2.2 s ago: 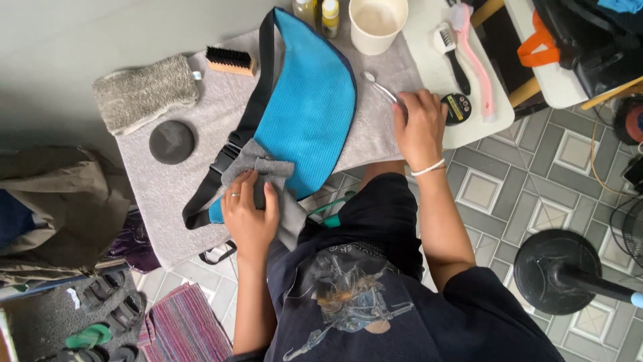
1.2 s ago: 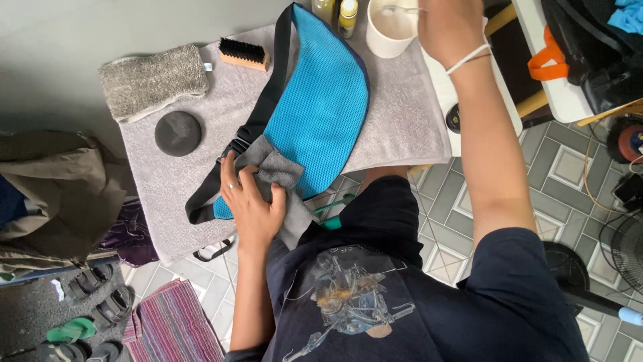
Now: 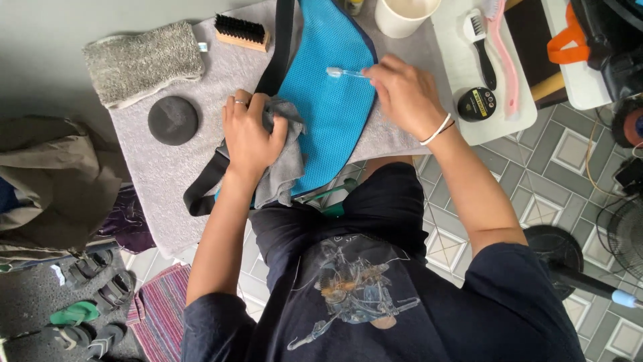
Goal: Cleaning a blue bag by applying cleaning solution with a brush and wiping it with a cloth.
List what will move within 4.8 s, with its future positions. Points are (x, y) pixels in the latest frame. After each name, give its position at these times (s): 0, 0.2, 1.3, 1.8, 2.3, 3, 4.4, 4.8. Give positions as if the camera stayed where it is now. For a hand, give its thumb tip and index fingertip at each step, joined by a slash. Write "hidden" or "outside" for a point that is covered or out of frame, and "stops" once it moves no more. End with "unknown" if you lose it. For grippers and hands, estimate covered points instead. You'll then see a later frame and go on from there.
small clear toothbrush: (357, 74) (353, 79) (344, 75) outside outside (343, 67) (332, 63) (330, 63)
right hand: (374, 83)/(364, 78) (371, 84)/(359, 79) (362, 79)/(352, 75) (445, 2)/outside (422, 12)/(413, 2) (354, 74)/(353, 82) (346, 69)/(339, 71) (341, 70)/(335, 70)

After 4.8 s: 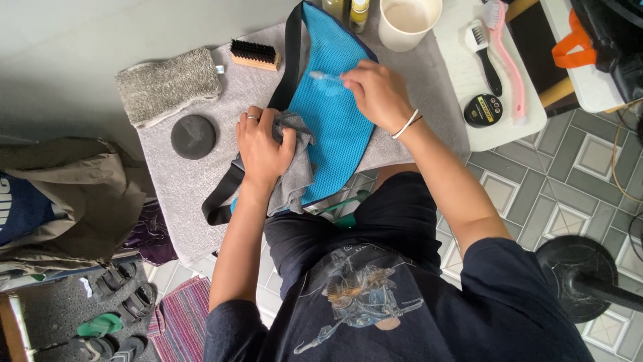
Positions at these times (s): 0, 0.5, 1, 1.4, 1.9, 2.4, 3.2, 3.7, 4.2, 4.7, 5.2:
small clear toothbrush: (337, 78) (334, 83) (423, 14) (386, 30) (332, 83) (328, 86) (329, 90) (328, 78) (335, 76) (344, 76) (400, 26)
right hand: (348, 85)/(342, 85) (350, 81)/(343, 77) (437, 11)/(435, 13) (398, 39)/(391, 31) (345, 84)/(340, 80) (343, 82)/(339, 82) (344, 86)/(339, 86) (339, 84)/(334, 79) (349, 81)/(347, 84) (355, 87)/(347, 86) (414, 40)/(407, 38)

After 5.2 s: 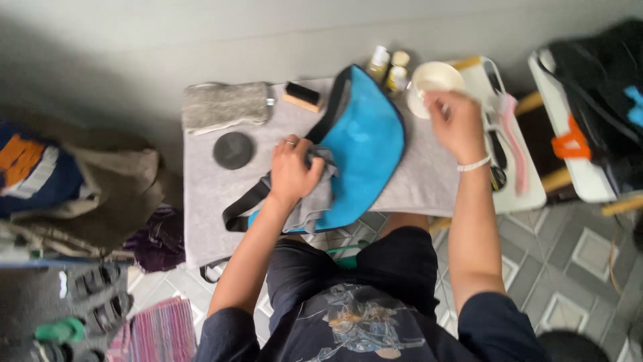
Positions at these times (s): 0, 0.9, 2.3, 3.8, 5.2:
small clear toothbrush: (420, 93) (417, 95) (364, 120) (374, 133) (441, 79)
right hand: (431, 104)/(425, 102) (424, 104)/(419, 97) (372, 128)/(367, 134) (388, 134)/(381, 131) (454, 81)/(452, 81)

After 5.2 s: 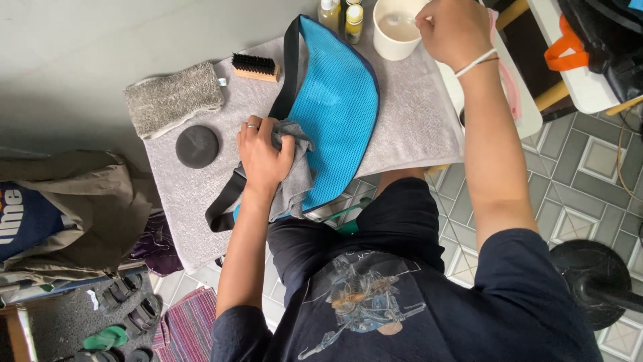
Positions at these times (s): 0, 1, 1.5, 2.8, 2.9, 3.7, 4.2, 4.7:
small clear toothbrush: (411, 20) (354, 101) (348, 91) (409, 30) (407, 27) (332, 78) (335, 86) (341, 75)
left hand: (287, 136)/(279, 125) (286, 137)/(278, 125) (287, 137)/(278, 126) (287, 136)/(278, 130) (286, 137)/(279, 129) (291, 139)/(279, 144) stops
right hand: (426, 20)/(423, 20) (367, 103)/(359, 98) (362, 92)/(353, 88) (420, 25)/(420, 27) (420, 25)/(419, 27) (343, 88)/(337, 84) (349, 83)/(343, 82) (351, 82)/(348, 80)

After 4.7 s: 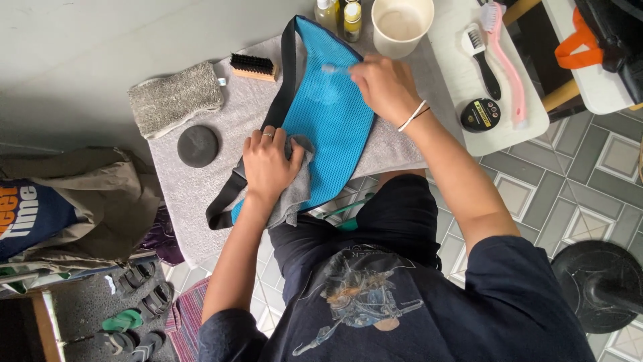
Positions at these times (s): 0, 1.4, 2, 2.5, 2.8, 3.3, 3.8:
small clear toothbrush: (347, 70) (359, 91) (365, 96) (365, 93) (362, 106) (360, 96) (347, 95)
left hand: (293, 140)/(282, 144) (296, 130)/(289, 108) (298, 60)/(310, 79) (313, 60)/(319, 63) (314, 63)/(328, 80) (309, 63)/(326, 76) (308, 63)/(322, 82)
right hand: (357, 77)/(354, 76) (371, 94)/(366, 91) (375, 103)/(369, 95) (378, 105)/(372, 93) (376, 110)/(369, 101) (370, 108)/(361, 101) (361, 110)/(350, 104)

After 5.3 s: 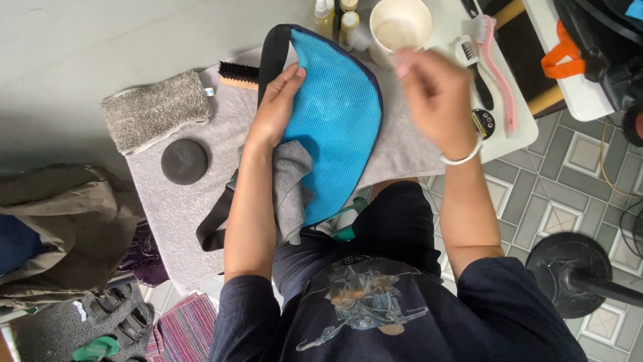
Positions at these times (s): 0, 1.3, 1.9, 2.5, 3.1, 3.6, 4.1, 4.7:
small clear toothbrush: (384, 53) (413, 27) (372, 67) (345, 87) (338, 84) (331, 94) (327, 91) (326, 91)
left hand: (300, 74)/(304, 65) (299, 73)/(316, 61) (298, 74)/(312, 76) (294, 71)/(307, 77) (292, 72)/(296, 85) (296, 74)/(294, 91) (290, 74)/(301, 86) (284, 72)/(317, 75)
right hand: (391, 75)/(385, 64) (427, 24)/(425, 24) (385, 75)/(380, 64) (360, 98)/(352, 89) (354, 93)/(345, 83) (350, 101)/(336, 100) (346, 96)/(337, 87) (346, 95)/(339, 89)

